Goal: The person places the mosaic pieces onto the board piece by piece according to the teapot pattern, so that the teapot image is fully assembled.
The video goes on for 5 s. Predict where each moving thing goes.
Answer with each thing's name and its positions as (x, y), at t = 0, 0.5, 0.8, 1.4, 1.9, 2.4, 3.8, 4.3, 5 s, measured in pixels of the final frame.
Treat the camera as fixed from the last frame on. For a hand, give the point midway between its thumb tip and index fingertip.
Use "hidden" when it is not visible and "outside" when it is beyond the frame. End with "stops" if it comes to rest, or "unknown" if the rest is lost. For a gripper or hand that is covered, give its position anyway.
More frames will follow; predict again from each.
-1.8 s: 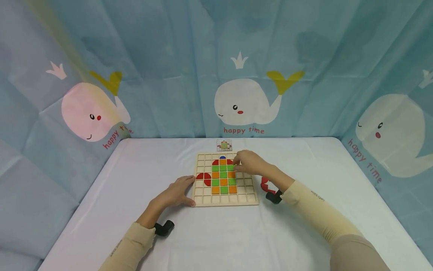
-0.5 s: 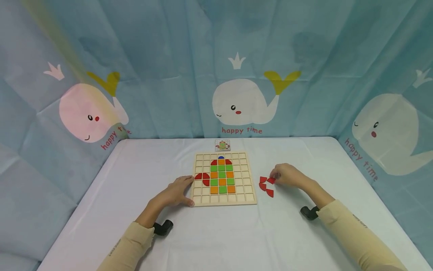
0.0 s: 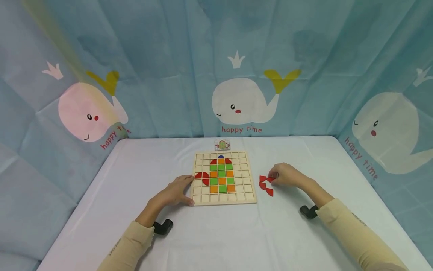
red quarter-circle mosaic piece: (271, 179) (270, 179) (270, 178) (271, 178) (269, 176) (263, 172) (237, 165) stops
right hand: (267, 182) (267, 183) (267, 182) (267, 182) (265, 179) (259, 175) (233, 167) (231, 169) (233, 165)

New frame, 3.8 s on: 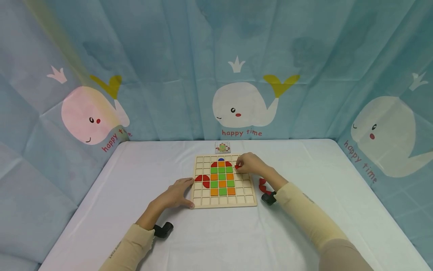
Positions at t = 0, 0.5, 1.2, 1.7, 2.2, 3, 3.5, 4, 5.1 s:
red quarter-circle mosaic piece: (262, 181) (262, 181) (262, 181) (262, 181) (262, 181) (264, 178) (265, 177) (264, 177) (251, 174)
right hand: (233, 170) (231, 171) (233, 168) (248, 175) (258, 183) (259, 180) (260, 179) (260, 180) (246, 176)

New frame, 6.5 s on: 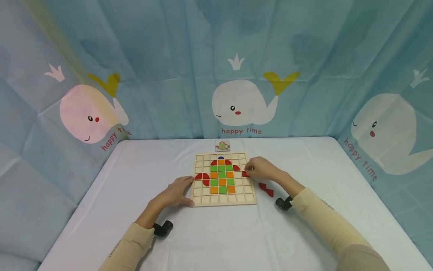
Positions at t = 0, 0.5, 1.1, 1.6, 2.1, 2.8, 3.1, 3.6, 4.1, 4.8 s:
red quarter-circle mosaic piece: (262, 186) (262, 186) (264, 186) (262, 186) (264, 185) (264, 183) (264, 183) (264, 184) (260, 180) (248, 179)
right hand: (242, 174) (252, 181) (262, 185) (258, 188) (258, 184) (262, 185) (260, 187) (259, 188) (255, 185) (242, 184)

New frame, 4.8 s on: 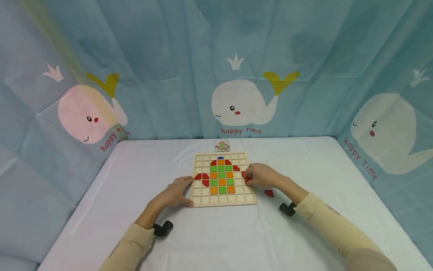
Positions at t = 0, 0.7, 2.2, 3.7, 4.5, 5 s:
red quarter-circle mosaic piece: (269, 193) (269, 193) (270, 193) (269, 193) (266, 192) (260, 185)
right hand: (242, 184) (240, 184) (268, 193) (265, 197) (261, 196) (254, 189)

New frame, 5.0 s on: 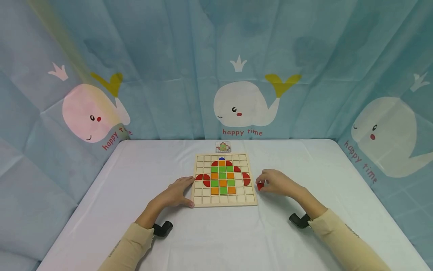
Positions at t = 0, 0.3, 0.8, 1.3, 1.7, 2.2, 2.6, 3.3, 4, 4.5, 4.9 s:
red quarter-circle mosaic piece: (260, 186) (254, 185) (245, 186) (241, 185) (240, 188) stops
right hand: (255, 190) (248, 189) (239, 190) (234, 189) (234, 192) (235, 192) (235, 192) (238, 187) (245, 185) stops

